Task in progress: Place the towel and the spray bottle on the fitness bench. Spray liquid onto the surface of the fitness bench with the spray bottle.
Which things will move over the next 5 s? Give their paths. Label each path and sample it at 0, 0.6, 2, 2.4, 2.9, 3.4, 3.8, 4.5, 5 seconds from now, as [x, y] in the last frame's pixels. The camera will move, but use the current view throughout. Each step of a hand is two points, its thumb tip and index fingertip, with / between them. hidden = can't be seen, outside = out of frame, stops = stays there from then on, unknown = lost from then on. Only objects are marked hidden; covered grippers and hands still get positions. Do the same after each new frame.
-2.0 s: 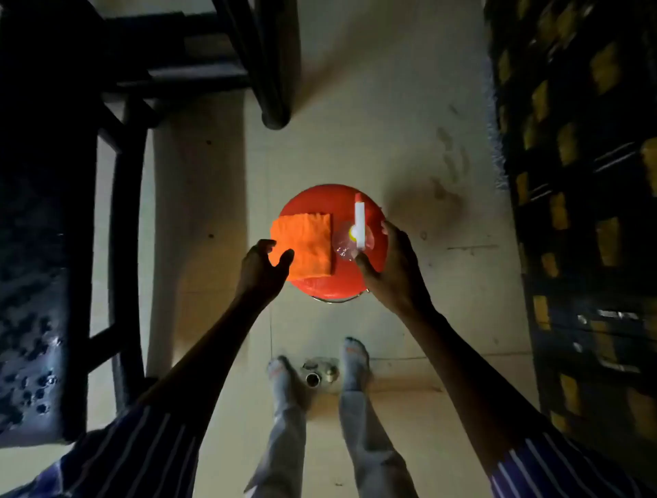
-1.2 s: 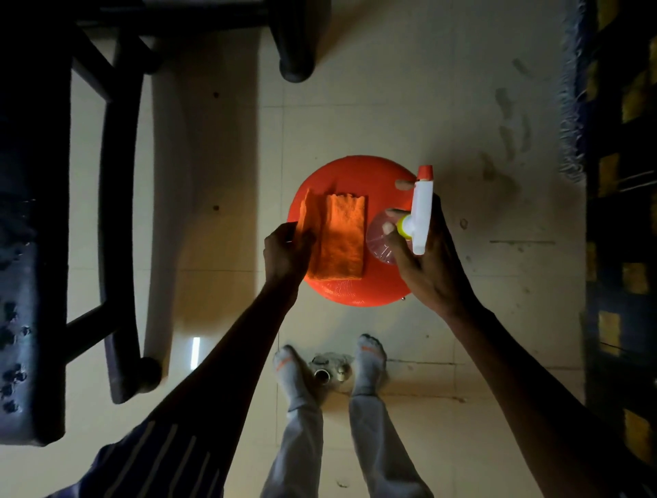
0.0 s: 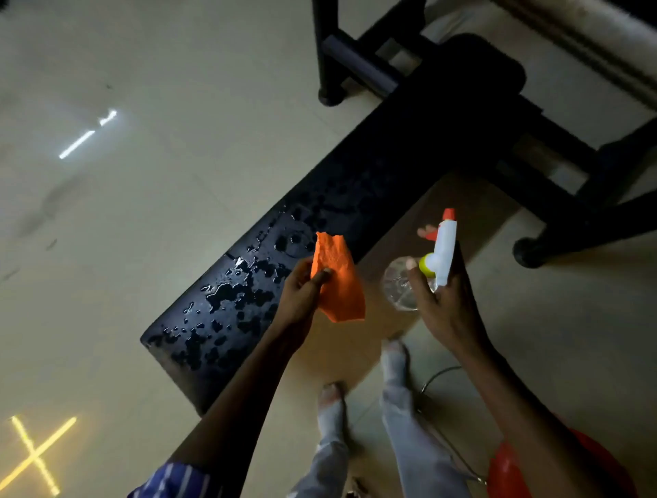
orange towel: [338, 277] [350, 192] [351, 197] stops
clear spray bottle with white and red trigger head: [424, 267] [396, 159] [368, 234] [359, 254] [317, 303] [287, 349] [291, 369] [358, 326] [380, 234]
left hand: [328, 274]/[328, 265] [342, 187]/[339, 183] [308, 276]/[278, 253] [290, 294]/[258, 273] [259, 342]/[221, 324] [240, 370]/[206, 355] [232, 385]/[196, 372] [286, 322]/[255, 298] [319, 263]/[296, 247]
right hand: [409, 265]/[431, 235] [384, 165]/[386, 116] [312, 211]/[320, 215] [303, 222]/[302, 214] [254, 278]/[256, 267] [214, 338]/[222, 327] [216, 366]/[239, 358] [297, 302]/[301, 290] [353, 209]/[355, 204]

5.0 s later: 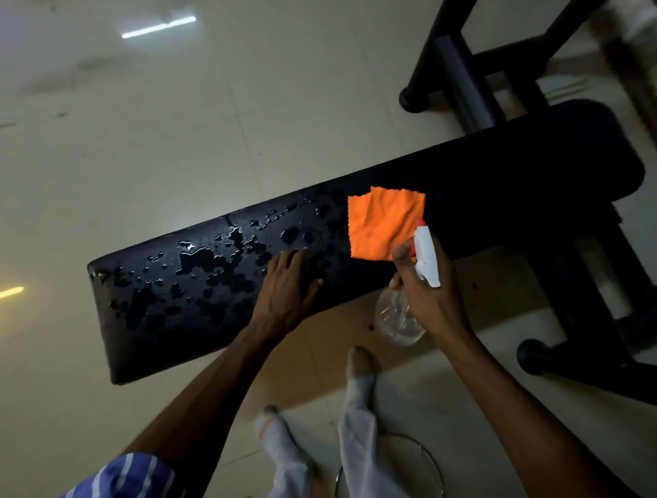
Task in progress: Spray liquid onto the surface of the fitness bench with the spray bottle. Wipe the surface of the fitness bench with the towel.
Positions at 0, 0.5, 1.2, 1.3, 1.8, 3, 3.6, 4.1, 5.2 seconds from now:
orange towel: [385, 223] [389, 225] [357, 239] [356, 244] [362, 256] [345, 211] [324, 208] [301, 218] [277, 221]
clear spray bottle with white and red trigger head: [411, 291] [455, 224] [444, 214] [446, 212] [463, 215] stops
left hand: [320, 281]/[303, 249] [396, 225]/[357, 199] [368, 230]/[359, 222] [367, 235]/[354, 227] [359, 242]/[362, 240] [292, 244]/[275, 220] [276, 253]/[262, 228] [261, 262]/[246, 236] [217, 290]/[198, 262]
right hand: [395, 248]/[398, 241] [485, 162]/[480, 177] [442, 182]/[465, 169] [440, 193]/[476, 163] [402, 247]/[387, 251] [324, 208]/[328, 180] [295, 202]/[295, 178] [275, 222]/[266, 196] [248, 219]/[245, 191]

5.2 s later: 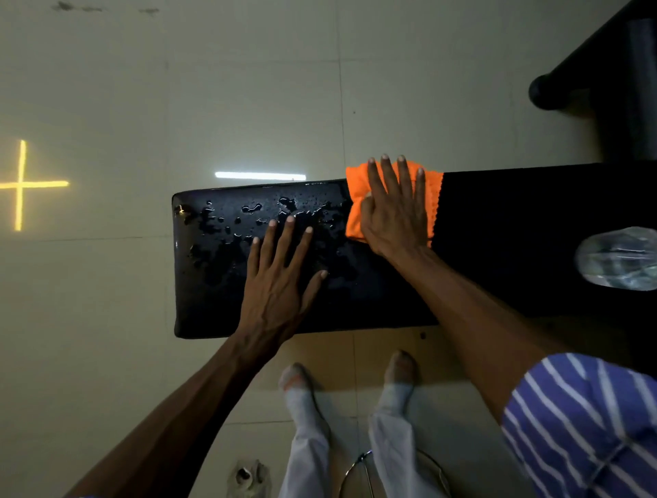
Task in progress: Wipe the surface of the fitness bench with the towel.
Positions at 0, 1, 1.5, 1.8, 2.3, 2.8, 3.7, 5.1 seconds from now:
orange towel: [393, 202] [318, 217] [313, 217] [312, 205] [284, 211] [281, 222] [271, 228] [223, 240]
left hand: [320, 269]/[303, 229] [289, 291]/[276, 249] [287, 294]/[275, 253] [250, 287]/[222, 248] [247, 288]/[217, 248] [246, 289]/[215, 249] [301, 220]/[293, 183] [239, 236]/[217, 202]
right hand: [372, 194]/[375, 158] [297, 221]/[290, 182] [297, 226]/[287, 187] [287, 198]/[288, 163] [261, 211]/[258, 174] [262, 227]/[253, 189] [329, 218]/[332, 183] [303, 228]/[304, 191]

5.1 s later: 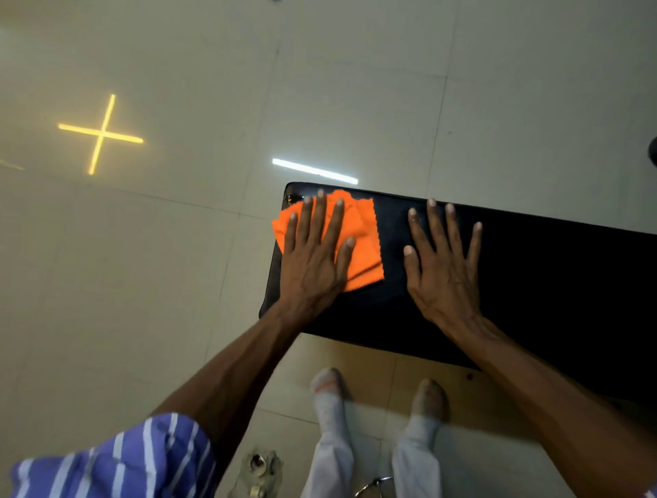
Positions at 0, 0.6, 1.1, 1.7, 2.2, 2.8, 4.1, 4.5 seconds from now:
orange towel: [331, 239] [323, 215] [312, 253] [308, 258] [310, 281] [339, 317] [356, 312] [421, 323]
left hand: [346, 239]/[334, 201] [334, 203]/[322, 173] [323, 257]/[303, 224] [304, 261]/[284, 230] [316, 286]/[291, 260] [356, 325]/[328, 298] [301, 312]/[290, 272] [335, 297]/[331, 257]
right hand: [412, 246]/[421, 209] [386, 249]/[388, 210] [387, 248]/[389, 210] [387, 248]/[389, 210] [388, 248]/[390, 211] [388, 249]/[390, 211] [326, 325]/[344, 284] [404, 312]/[432, 283]

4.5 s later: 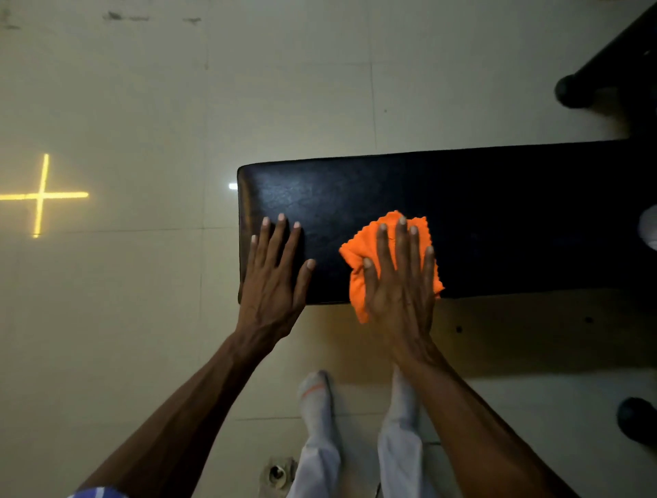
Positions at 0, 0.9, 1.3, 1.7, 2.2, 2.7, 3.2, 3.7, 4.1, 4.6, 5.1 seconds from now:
orange towel: [391, 265] [432, 257] [441, 258] [457, 251] [503, 263] [565, 253] [570, 227] [581, 218] [565, 230] [572, 219] [564, 213]
left hand: [306, 260]/[293, 225] [339, 251]/[331, 213] [383, 239]/[374, 203] [408, 239]/[400, 204] [446, 232]/[437, 196] [483, 235]/[476, 198] [512, 217]/[506, 180] [522, 204]/[520, 168] [520, 205]/[514, 168] [577, 203]/[549, 174] [627, 227]/[625, 205]
right hand: [374, 259]/[392, 226] [419, 255]/[421, 217] [431, 261]/[431, 222] [451, 253]/[455, 216] [500, 265]/[505, 227] [566, 247]/[573, 212] [575, 217]/[592, 183] [581, 211]/[594, 175] [567, 224]/[574, 188] [609, 228]/[606, 196] outside

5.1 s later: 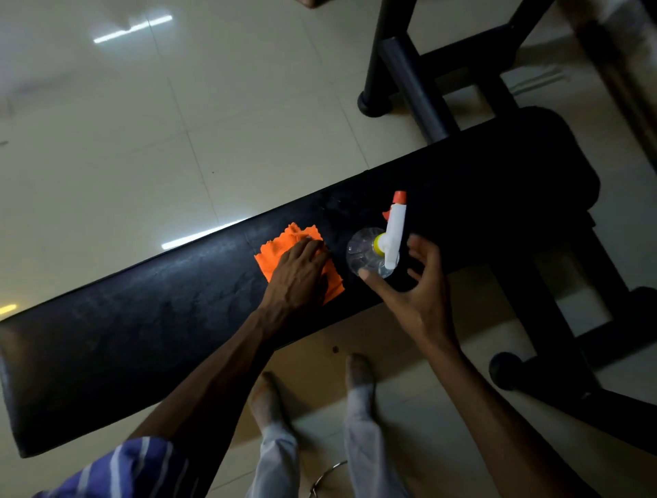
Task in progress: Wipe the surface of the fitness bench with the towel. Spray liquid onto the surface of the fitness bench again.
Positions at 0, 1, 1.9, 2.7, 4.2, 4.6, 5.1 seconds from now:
clear spray bottle with white and red trigger head: [379, 244] [448, 287] [593, 281] [622, 317] [313, 288] [201, 264] [209, 266]
left hand: [325, 272]/[329, 248] [361, 269]/[354, 230] [478, 248]/[481, 203] [462, 257]/[469, 215] [246, 313]/[226, 280] [212, 337]/[194, 300] [214, 343]/[203, 311]
right hand: [361, 272]/[403, 239] [390, 227]/[396, 215] [595, 189]/[597, 188] [637, 228]/[614, 239] [274, 240]/[297, 270] [153, 258]/[180, 250] [232, 300]/[246, 240]

